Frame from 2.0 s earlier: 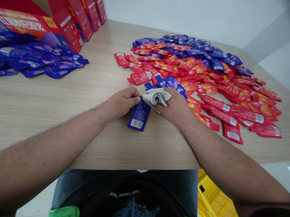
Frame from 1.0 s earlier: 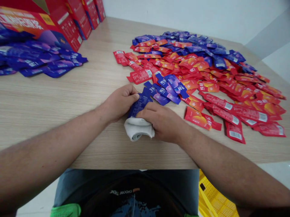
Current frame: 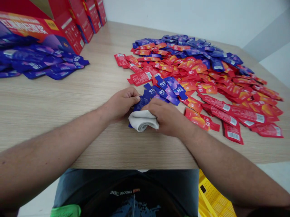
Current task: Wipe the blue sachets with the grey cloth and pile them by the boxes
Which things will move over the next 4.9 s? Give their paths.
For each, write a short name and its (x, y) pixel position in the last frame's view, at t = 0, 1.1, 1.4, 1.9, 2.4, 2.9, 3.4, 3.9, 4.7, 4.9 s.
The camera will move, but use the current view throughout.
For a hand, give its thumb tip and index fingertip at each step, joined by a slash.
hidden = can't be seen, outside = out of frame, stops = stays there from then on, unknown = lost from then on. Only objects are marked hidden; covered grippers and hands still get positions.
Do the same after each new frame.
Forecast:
grey cloth: (143, 121) (161, 90) (163, 95) (160, 103) (158, 105) (158, 106) (185, 78) (176, 80) (169, 84) (158, 95)
blue sachet: (141, 105) (142, 111) (126, 91) outside outside outside hidden hidden hidden hidden
blue sachet: (155, 95) (155, 95) (155, 95) (155, 95) (155, 95) (155, 95) (155, 95) (153, 94) (139, 107) (141, 109)
left hand: (142, 100)/(138, 99) (142, 101)/(137, 101) (118, 78)/(114, 82) outside outside outside (125, 90)/(125, 90) (150, 85)/(148, 87) (137, 97)/(134, 99) (138, 97)/(135, 100)
right hand: (146, 115)/(143, 110) (157, 96)/(158, 91) (158, 98)/(157, 93) (156, 104)/(155, 99) (153, 106)/(150, 101) (154, 107)/(151, 102) (176, 77)/(176, 72) (169, 79)/(170, 79) (161, 86)/(160, 80) (152, 97)/(152, 93)

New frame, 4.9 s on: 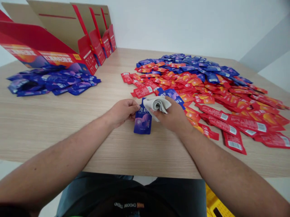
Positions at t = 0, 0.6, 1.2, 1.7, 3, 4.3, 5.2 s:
grey cloth: (157, 106) (149, 120) (156, 108) (159, 104) (148, 121) (154, 113) (146, 124)
blue sachet: (143, 119) (147, 126) (147, 124) (146, 128) (146, 122) (143, 110) hidden
left hand: (140, 108)/(138, 111) (144, 112)/(141, 112) (146, 113)/(141, 112) (146, 117)/(143, 116) (144, 109)/(140, 109) (138, 105)/(138, 102) unknown
right hand: (152, 108)/(152, 104) (149, 122)/(146, 118) (150, 115)/(152, 111) (152, 112)/(152, 107) (149, 122)/(148, 116) (151, 121)/(148, 117) (147, 125)/(144, 119)

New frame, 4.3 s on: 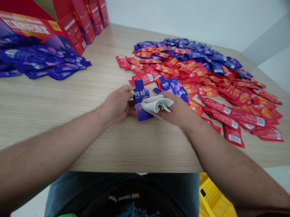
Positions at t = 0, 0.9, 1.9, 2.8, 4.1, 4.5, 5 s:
grey cloth: (157, 105) (147, 117) (157, 101) (159, 102) (158, 104) (155, 107) (158, 103)
blue sachet: (142, 102) hidden (140, 114) (147, 116) (146, 108) (145, 118) (146, 119)
right hand: (152, 114)/(150, 109) (148, 119)/(145, 111) (148, 104)/(147, 97) (152, 108)/(153, 103) (153, 114)/(152, 109) (152, 109)/(152, 104) (152, 106)/(153, 101)

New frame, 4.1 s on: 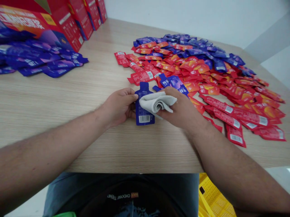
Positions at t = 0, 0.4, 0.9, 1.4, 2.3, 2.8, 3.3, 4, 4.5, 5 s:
grey cloth: (157, 103) (155, 106) (158, 102) (152, 107) (170, 93) (164, 99) (161, 103) (197, 74) (182, 79) (171, 87)
blue sachet: (145, 107) (144, 118) (145, 119) (144, 111) (137, 96) outside (8, 49) hidden hidden hidden
blue sachet: (157, 89) (157, 89) (157, 89) (157, 89) (157, 89) (157, 89) (157, 89) (157, 89) (157, 89) (171, 102)
left hand: (141, 99)/(137, 97) (146, 107)/(141, 105) (146, 107)/(142, 106) (141, 100)/(137, 100) (130, 89)/(126, 91) outside (5, 46)/(9, 49) (114, 83)/(116, 83) (158, 84)/(153, 87) (163, 92)/(160, 93)
right hand: (152, 113)/(151, 108) (151, 108)/(151, 103) (151, 105)/(152, 100) (147, 115)/(148, 110) (160, 95)/(161, 88) (155, 102)/(159, 99) (154, 106)/(154, 101) (184, 74)/(186, 70) (178, 76)/(180, 75) unknown

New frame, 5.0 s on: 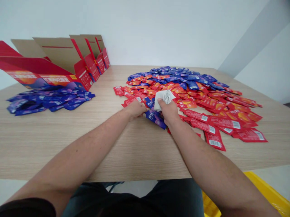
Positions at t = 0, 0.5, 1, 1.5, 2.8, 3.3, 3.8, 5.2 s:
grey cloth: (153, 107) (142, 116) (139, 123) (137, 125) (134, 132) (135, 128) (131, 136) (139, 122)
blue sachet: (155, 118) (136, 127) (137, 131) (136, 132) (130, 133) (131, 132) (129, 132) (133, 130)
left hand: (148, 111)/(146, 112) (131, 112)/(128, 116) (133, 115)/(129, 121) (132, 115)/(129, 118) stops

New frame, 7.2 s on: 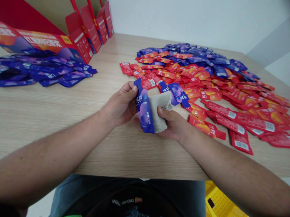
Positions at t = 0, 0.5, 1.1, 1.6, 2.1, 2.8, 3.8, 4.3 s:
grey cloth: (160, 110) (157, 113) (163, 103) (159, 106) (151, 116) (154, 111) (149, 122) (154, 114)
blue sachet: (145, 108) (140, 112) (148, 106) (150, 110) (146, 112) (149, 109) (149, 106) (149, 109)
left hand: (141, 85)/(136, 92) (146, 93)/(144, 94) (145, 101)/(141, 103) (149, 103)/(144, 104) (147, 102)/(144, 103) (147, 105)/(144, 106) stops
right hand: (156, 109)/(144, 108) (153, 112)/(145, 108) (155, 103)/(156, 96) (155, 113)/(154, 109) (154, 115)/(153, 111) (153, 118)/(152, 113) (152, 122)/(150, 118) (153, 119)/(152, 114)

